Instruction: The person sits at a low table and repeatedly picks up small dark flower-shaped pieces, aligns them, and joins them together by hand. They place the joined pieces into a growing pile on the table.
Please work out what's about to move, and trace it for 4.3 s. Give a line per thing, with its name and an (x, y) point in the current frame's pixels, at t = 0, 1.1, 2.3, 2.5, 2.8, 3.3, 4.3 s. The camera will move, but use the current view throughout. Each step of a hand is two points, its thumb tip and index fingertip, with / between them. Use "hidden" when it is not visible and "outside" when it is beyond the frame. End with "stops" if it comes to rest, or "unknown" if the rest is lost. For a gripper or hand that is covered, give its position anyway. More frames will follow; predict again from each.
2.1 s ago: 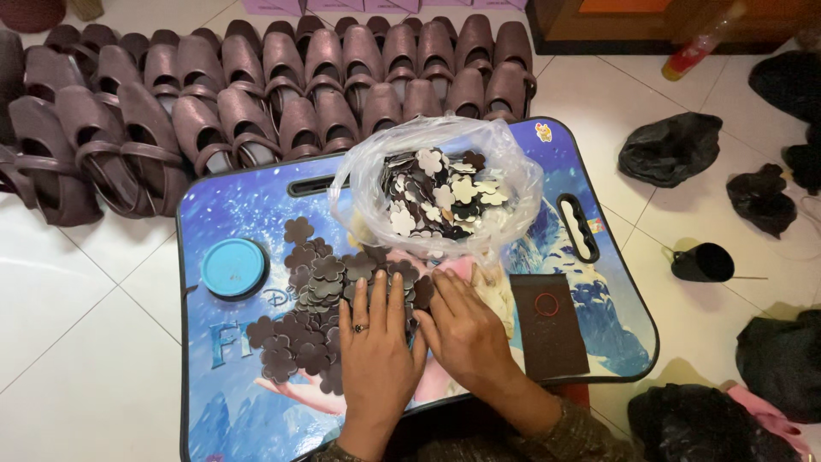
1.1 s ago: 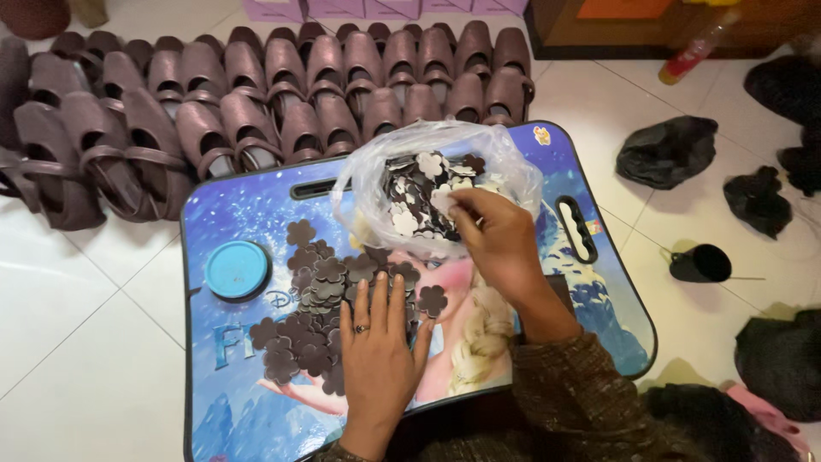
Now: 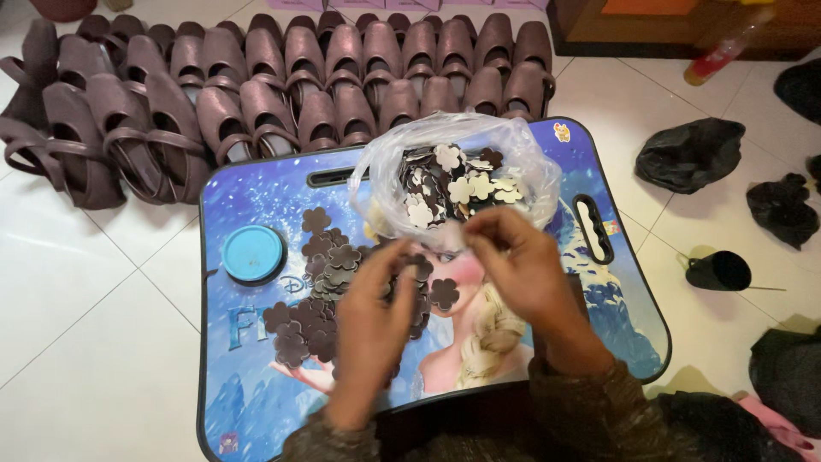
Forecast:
round container with blue lid: (253, 253) (234, 240) (250, 251) stops
left hand: (411, 273)/(402, 246) (273, 247)/(197, 221) (330, 277)/(291, 248) (395, 304)/(390, 282) (406, 315)/(402, 298) (427, 325)/(426, 310) (433, 339)/(433, 325)
right hand: (472, 242)/(471, 231) (430, 288)/(428, 273) (447, 310)/(456, 287) (458, 300)/(455, 275) (456, 294)/(454, 270) (447, 335)/(455, 313) (453, 332)/(455, 324)

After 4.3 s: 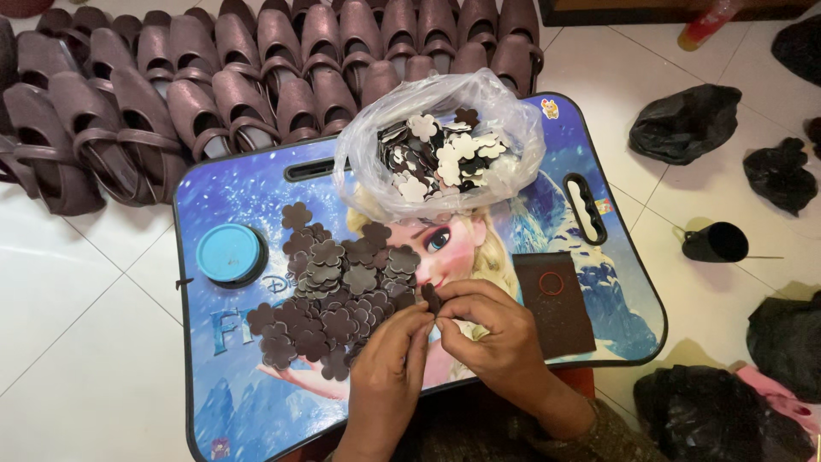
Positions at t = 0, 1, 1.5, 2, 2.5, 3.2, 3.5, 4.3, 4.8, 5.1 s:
brown rectangular leather piece: (554, 304) (554, 304) (554, 304) (554, 304) (548, 309) (579, 300) stops
dark flower cutout: (430, 299) (434, 307) (443, 314) (534, 245) (501, 254) stops
dark flower cutout: hidden hidden hidden (440, 239) (483, 254) stops
left hand: (425, 331)/(424, 317) (419, 317)/(415, 315) (452, 330)/(437, 316) (439, 262)/(433, 251) (455, 291)/(446, 264) (378, 330)/(366, 310) (372, 330)/(361, 309) (423, 321)/(425, 301) (426, 327)/(417, 300) (424, 329)/(417, 300)
right hand: (445, 323)/(446, 315) (455, 319)/(451, 308) (458, 328)/(456, 312) (542, 257)/(544, 241) (524, 277)/(532, 256) (432, 286)/(424, 262) (416, 280)/(399, 253) (442, 323)/(440, 302) (445, 326)/(440, 305) (448, 327)/(442, 308)

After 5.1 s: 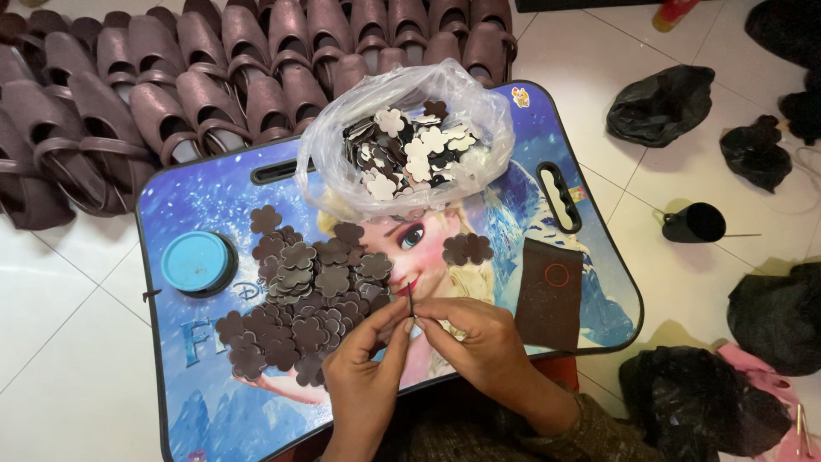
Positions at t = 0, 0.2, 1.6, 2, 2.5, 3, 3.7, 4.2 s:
dark flower cutout: (410, 300) (411, 302) (421, 294) (428, 296) (439, 301) (480, 285) (486, 275) (490, 267)
dark flower cutout: hidden hidden hidden hidden hidden (392, 283) (441, 270) (441, 270)
left hand: (405, 327)/(397, 299) (405, 328)/(396, 299) (421, 322)/(413, 297) (429, 326)/(422, 297) (436, 325)/(425, 295) (381, 293)/(372, 273) (391, 280)/(381, 261) (366, 295)/(364, 289)
right hand: (428, 324)/(421, 305) (428, 326)/(421, 307) (434, 320)/(436, 307) (445, 320)/(445, 313) (450, 324)/(452, 320) (494, 296)/(495, 291) (476, 276)/(471, 256) (390, 303)/(388, 286)

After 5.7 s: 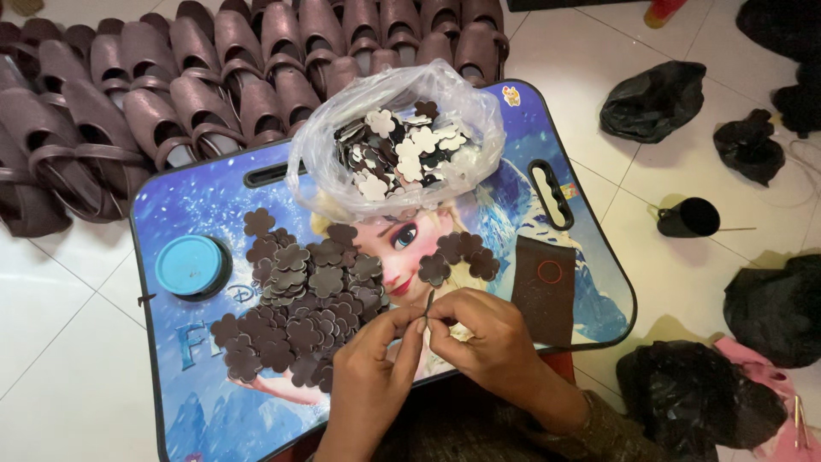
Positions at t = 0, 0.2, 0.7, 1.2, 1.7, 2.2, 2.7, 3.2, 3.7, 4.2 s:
dark flower cutout: (428, 305) (432, 306) (435, 316) (517, 237) hidden hidden hidden hidden hidden hidden
dark flower cutout: hidden hidden hidden hidden hidden (377, 301) (402, 303) stops
left hand: (418, 325)/(416, 315) (422, 326)/(418, 313) (423, 324)/(425, 317) (373, 274)/(369, 261) (368, 300)/(365, 279) (353, 316)/(334, 296) (363, 319)/(353, 305) (405, 322)/(401, 307) (403, 320)/(397, 311) (409, 323)/(403, 315)
right hand: (434, 322)/(439, 316) (437, 324)/(443, 318) (445, 327)/(450, 321) (523, 256)/(529, 250) (460, 277)/(457, 259) (380, 314)/(376, 285) (421, 296)/(419, 290) (426, 314)/(421, 305) stops

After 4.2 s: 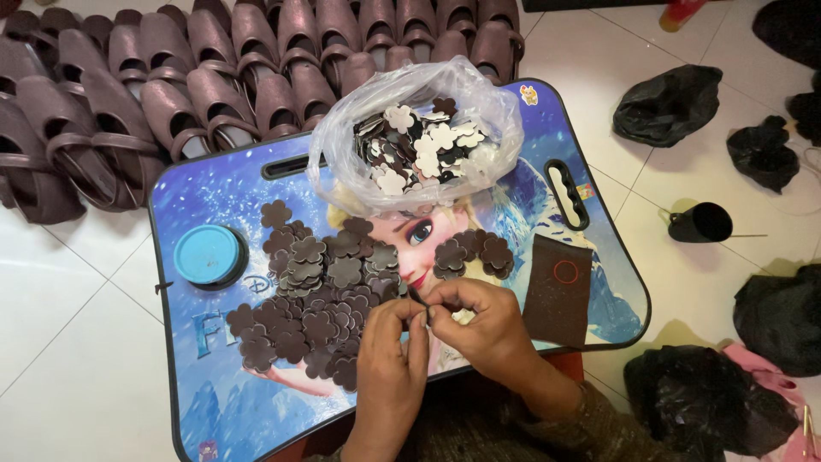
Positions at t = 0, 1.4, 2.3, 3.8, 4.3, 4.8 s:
dark flower cutout: (418, 299) (445, 297) (491, 266) hidden hidden hidden
left hand: (422, 320)/(415, 311) (422, 303)/(426, 306) (458, 306)/(453, 282) (404, 318)/(397, 306) (411, 322)/(407, 311) (416, 326)/(411, 315)
right hand: (435, 309)/(434, 299) (468, 301)/(465, 296) (507, 290)/(501, 272) (423, 312)/(424, 306) (423, 317)/(428, 307) (431, 316)/(433, 312)

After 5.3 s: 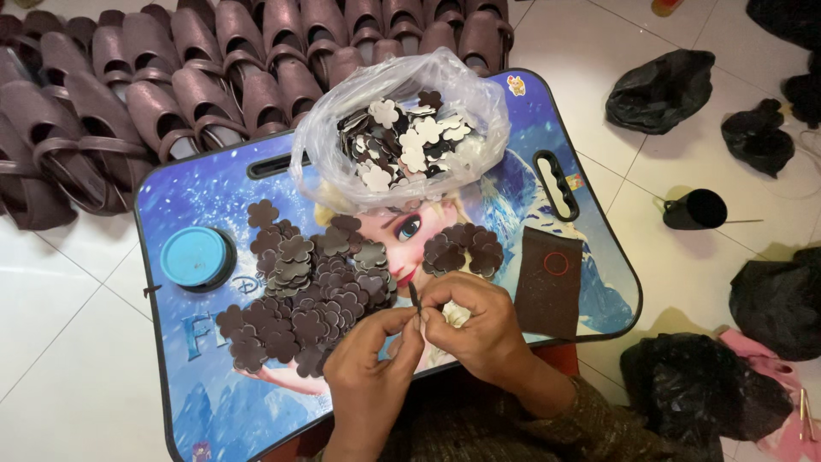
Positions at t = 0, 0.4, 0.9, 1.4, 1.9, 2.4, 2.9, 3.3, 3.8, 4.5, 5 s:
dark flower cutout: (414, 298) (419, 293) (418, 298) (408, 295) (408, 297) (435, 297) (442, 296) (536, 228) (483, 261) hidden hidden
dark flower cutout: hidden hidden hidden hidden hidden hidden hidden hidden hidden (382, 287) (406, 298)
left hand: (413, 319)/(406, 312) (409, 320)/(407, 309) (411, 324)/(408, 312) (421, 318)/(411, 313) (417, 317)/(409, 308) (415, 308)/(407, 301) (423, 305)/(406, 277) (339, 281)/(330, 274) (443, 293)/(440, 274) (350, 312)/(338, 296) (387, 315)/(377, 304)
right hand: (427, 314)/(429, 308) (422, 318)/(428, 310) (427, 319)/(431, 311) (430, 314)/(432, 298) (432, 307)/(431, 301) (452, 298)/(455, 288) (465, 296)/(455, 282) (539, 227)/(541, 218) (510, 281)/(499, 254) (386, 298)/(386, 278) (419, 293)/(412, 283)

